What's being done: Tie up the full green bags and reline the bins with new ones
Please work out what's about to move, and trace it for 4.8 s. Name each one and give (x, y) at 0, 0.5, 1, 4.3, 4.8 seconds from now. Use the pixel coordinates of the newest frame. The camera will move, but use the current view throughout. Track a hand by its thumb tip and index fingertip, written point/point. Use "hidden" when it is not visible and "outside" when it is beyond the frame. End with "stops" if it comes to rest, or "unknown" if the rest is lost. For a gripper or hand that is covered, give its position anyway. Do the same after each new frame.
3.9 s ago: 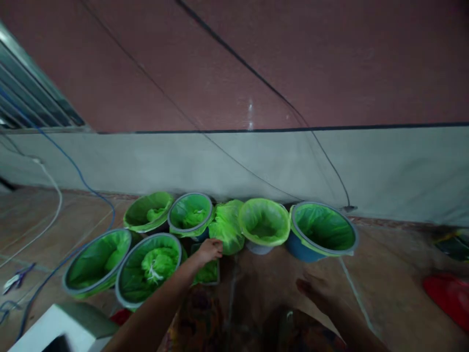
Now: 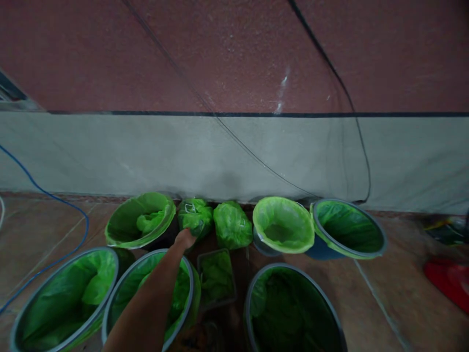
dark blue bin: hidden hidden (274, 319) (279, 327) (281, 321)
grey bin rim ring: hidden hidden (280, 306) (268, 217) (268, 215)

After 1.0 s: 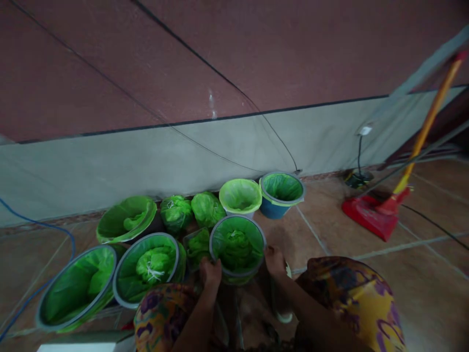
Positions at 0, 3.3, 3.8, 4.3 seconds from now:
dark blue bin: (237, 256) (232, 250) (233, 247) (237, 246)
grey bin rim ring: (237, 244) (229, 194) stops
left hand: (217, 261)/(211, 259) (245, 250)/(243, 245) (243, 250)/(242, 246) (246, 246)/(243, 246)
right hand: (266, 250)/(265, 250) (240, 204)/(240, 204) (278, 198)/(272, 203) (273, 200)/(273, 202)

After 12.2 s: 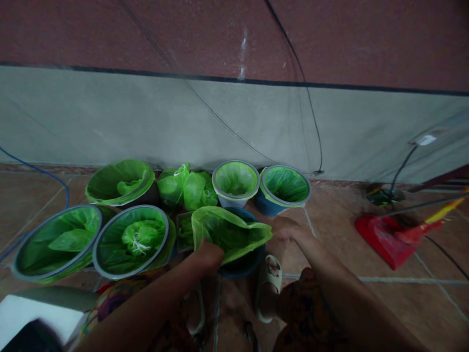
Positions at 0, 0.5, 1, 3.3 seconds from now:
green drawstring bin liner: hidden (232, 243) (240, 242) (234, 232)

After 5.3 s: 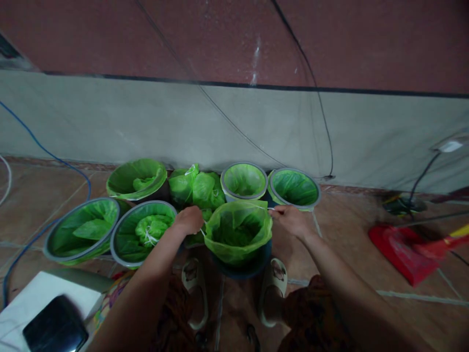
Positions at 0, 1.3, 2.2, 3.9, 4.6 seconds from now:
green drawstring bin liner: (237, 233) (244, 244) (243, 244) (238, 248) (240, 249)
right hand: (269, 211)/(271, 220) (252, 204)/(252, 203) (242, 207)/(237, 202) (247, 229)/(242, 223) (252, 230)/(248, 229)

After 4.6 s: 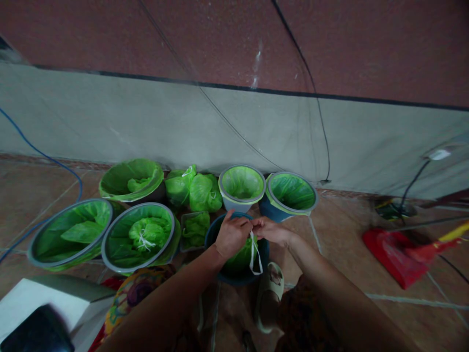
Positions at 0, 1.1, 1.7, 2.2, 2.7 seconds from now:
left hand: (249, 230)/(252, 232) (239, 220)/(239, 228) (252, 228)/(249, 223) (249, 224)/(253, 225) (247, 224)/(245, 222)
right hand: (250, 235)/(247, 234) (265, 220)/(263, 223) (251, 222)/(246, 226) (255, 232)/(242, 227) (249, 228)/(251, 233)

